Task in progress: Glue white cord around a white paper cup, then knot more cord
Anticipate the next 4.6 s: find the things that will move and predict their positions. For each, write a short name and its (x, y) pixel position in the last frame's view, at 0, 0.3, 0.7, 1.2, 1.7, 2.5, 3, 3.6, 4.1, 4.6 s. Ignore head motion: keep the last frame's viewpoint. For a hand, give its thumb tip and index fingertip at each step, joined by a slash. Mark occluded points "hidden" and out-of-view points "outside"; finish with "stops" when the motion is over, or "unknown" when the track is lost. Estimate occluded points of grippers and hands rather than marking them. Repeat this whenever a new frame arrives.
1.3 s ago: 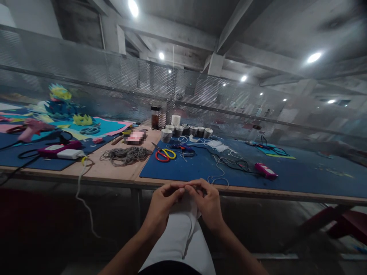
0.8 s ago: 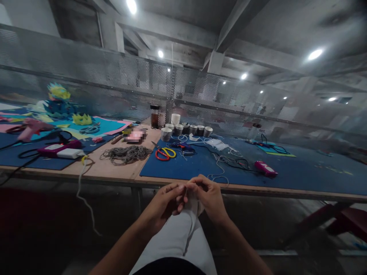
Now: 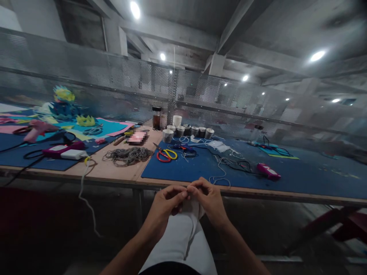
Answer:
thin white cord: (188, 191) (186, 188) (185, 192) (187, 193) (184, 196) (183, 194) (185, 196) (182, 197) (184, 194) (183, 196)
left hand: (187, 193)/(187, 193) (184, 188)/(184, 187) (185, 194)/(185, 192) (186, 194)/(184, 193) (184, 196)/(184, 199) (182, 193)/(182, 194) (185, 199)/(182, 200) (182, 196)/(182, 199) (184, 195)/(181, 195) (182, 198)/(182, 201)
right hand: (190, 188)/(190, 190) (190, 188)/(188, 188) (190, 190)/(188, 191) (188, 188)/(188, 192) (189, 195)/(187, 195) (188, 197)/(186, 198) (187, 192)/(187, 195) (187, 198)/(185, 198) (187, 191)/(187, 193) (187, 197)/(186, 196)

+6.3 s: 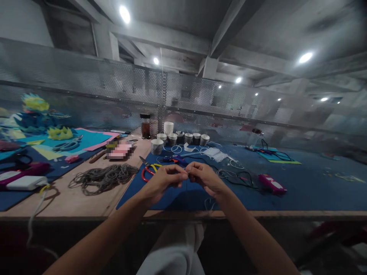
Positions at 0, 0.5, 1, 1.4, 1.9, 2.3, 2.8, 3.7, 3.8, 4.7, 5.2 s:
thin white cord: (190, 183) (193, 177) (184, 171) (184, 170) (184, 172) (187, 171) (187, 172) (185, 173) (186, 173) (185, 172) (187, 175)
left hand: (188, 177)/(185, 177) (180, 152)/(179, 154) (178, 157)/(176, 158) (174, 151)/(172, 152) (177, 152)/(175, 153) (176, 150)/(177, 155) (176, 151)/(178, 156) (175, 152)/(173, 155) (175, 153)/(173, 155) (174, 152)/(172, 155) (176, 163)/(175, 165)
right hand: (187, 168)/(187, 172) (183, 156)/(182, 156) (176, 151)/(176, 154) (177, 151)/(175, 150) (176, 150)/(177, 154) (179, 147)/(179, 150) (177, 149)/(177, 151) (177, 154)/(175, 154) (176, 154)/(175, 155) (176, 154)/(176, 156) (177, 157)/(178, 158)

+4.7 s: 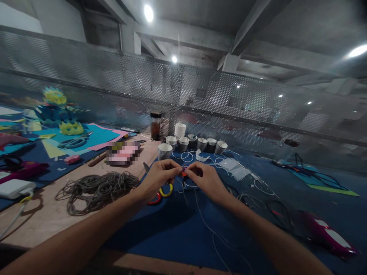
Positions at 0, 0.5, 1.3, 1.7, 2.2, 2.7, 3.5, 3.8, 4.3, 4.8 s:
thin white cord: (197, 200) (199, 205) (197, 205) (199, 203) (200, 205) (199, 202) (198, 204) (200, 203) (186, 200) (187, 195)
left hand: (184, 169)/(181, 172) (186, 183)/(184, 186) (184, 182)/(182, 184) (185, 174)/(183, 177) (184, 180)/(182, 182) (185, 172)/(181, 174) (186, 170)/(183, 176) (188, 170)/(187, 169) (184, 171)/(186, 171) (184, 170)/(184, 171)
right hand: (186, 172)/(186, 173) (188, 175)/(188, 177) (186, 179)/(186, 178) (188, 172)/(188, 174) (185, 178)/(185, 178) (188, 172)/(186, 171) (187, 168)/(186, 169) (189, 167)/(188, 167) (184, 176)/(184, 181) (184, 175)/(183, 180)

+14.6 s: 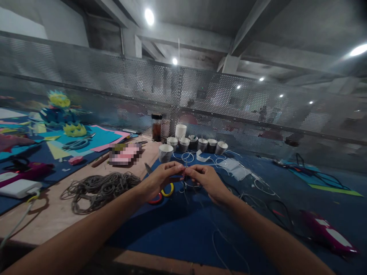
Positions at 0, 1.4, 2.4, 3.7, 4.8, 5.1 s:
thin white cord: (186, 192) (188, 196) (201, 202) (194, 205) stops
left hand: (184, 167)/(186, 171) (188, 181)/(188, 181) (188, 177)/(188, 181) (184, 171)/(183, 174) (184, 172)/(184, 174) (185, 173)/(182, 177)
right hand: (187, 171)/(184, 175) (190, 166)/(187, 171) (188, 167)/(187, 170) (182, 180)/(182, 186) (182, 179)/(183, 186) (180, 182)/(183, 189)

